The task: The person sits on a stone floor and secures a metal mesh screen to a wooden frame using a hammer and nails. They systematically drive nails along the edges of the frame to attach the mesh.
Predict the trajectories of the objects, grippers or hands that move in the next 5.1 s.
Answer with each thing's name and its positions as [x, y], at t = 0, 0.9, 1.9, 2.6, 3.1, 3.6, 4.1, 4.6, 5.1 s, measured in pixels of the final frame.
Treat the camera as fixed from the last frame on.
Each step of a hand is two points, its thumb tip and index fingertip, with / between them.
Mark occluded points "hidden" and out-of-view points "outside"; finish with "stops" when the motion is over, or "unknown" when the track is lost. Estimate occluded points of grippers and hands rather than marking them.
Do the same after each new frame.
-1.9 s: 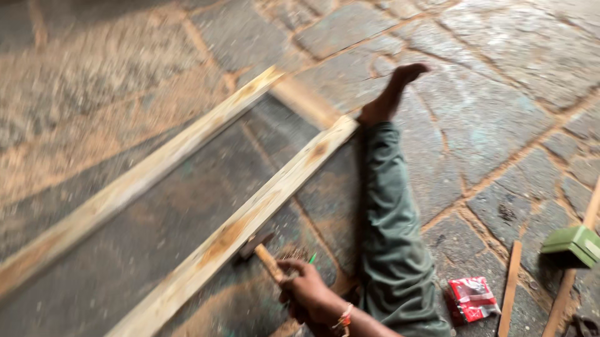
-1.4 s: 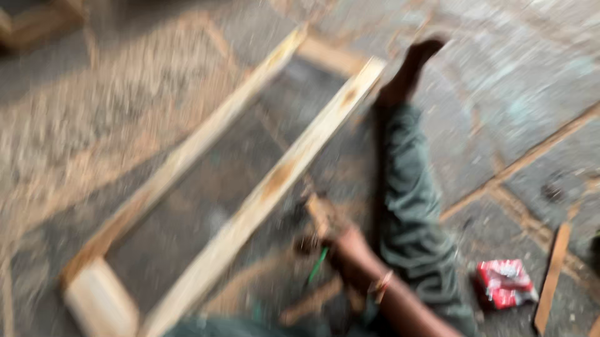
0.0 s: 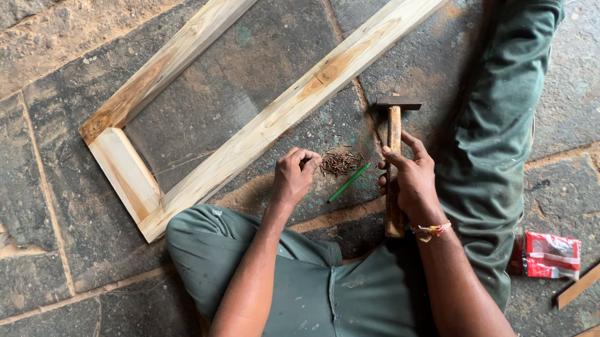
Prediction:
small metal nails: [317, 160] [241, 130] [235, 115] [327, 164] hidden hidden hidden hidden hidden
left hand: [319, 159]/[316, 162] [243, 127]/[243, 132] [239, 118]/[235, 111] [319, 167]/[327, 156] [151, 179]/[159, 197] [123, 169]/[134, 162] [134, 163]/[125, 158] [155, 166]/[139, 175] [142, 159]/[136, 162]
right hand: [385, 150]/[397, 131] [380, 154]/[391, 133] [385, 158]/[399, 140] [336, 181]/[334, 164] [341, 177]/[335, 168] [342, 180]/[337, 172] [342, 181]/[340, 171] [345, 179]/[343, 171] [337, 180]/[338, 161]

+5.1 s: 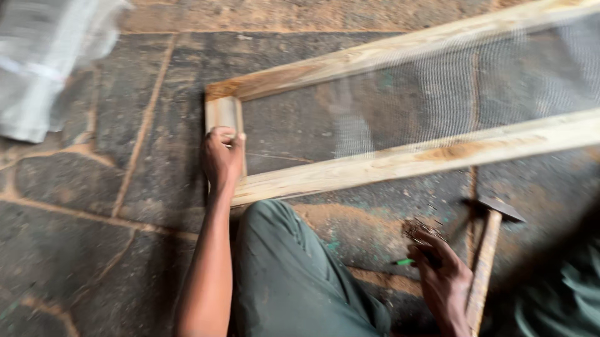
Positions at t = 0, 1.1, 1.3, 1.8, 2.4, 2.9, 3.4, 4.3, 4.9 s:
wooden-handled hammer: [486, 257] [486, 257] [486, 257] [486, 257] [486, 257] [486, 257] [486, 257] [476, 227] [391, 192]
left hand: [248, 139]/[242, 139] [357, 159]/[355, 160] [356, 161]/[354, 162] [363, 157]/[363, 153] [372, 153]/[368, 155] [365, 161]/[363, 162] [365, 161]/[361, 162] [363, 157]/[360, 158] [361, 162]/[359, 157]
right hand: [412, 250]/[419, 232] [392, 243]/[402, 225] [374, 200]/[401, 167] [363, 190]/[382, 154] [369, 190]/[383, 152] [364, 188]/[383, 152] [363, 190]/[382, 153] [453, 266]/[469, 252] [396, 228]/[403, 203]

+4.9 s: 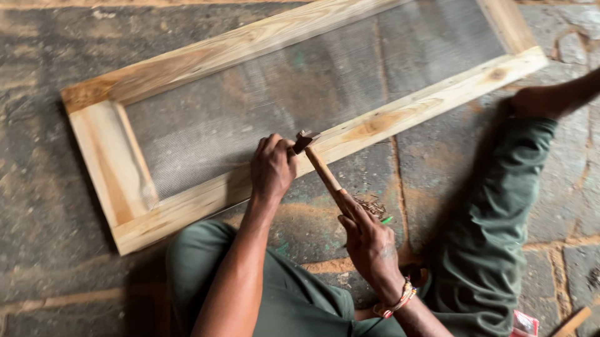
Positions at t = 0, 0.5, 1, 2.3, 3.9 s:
wooden-handled hammer: [331, 183] [336, 172] [342, 169] [338, 188] [428, 278]
left hand: [292, 151]/[288, 147] [288, 149]/[287, 145] [280, 151]/[280, 141] [265, 137]/[253, 128] [339, 192]/[337, 192]
right hand: [344, 217]/[345, 191] [345, 210]/[345, 186] [347, 206]/[349, 181] [356, 231]/[351, 211] outside

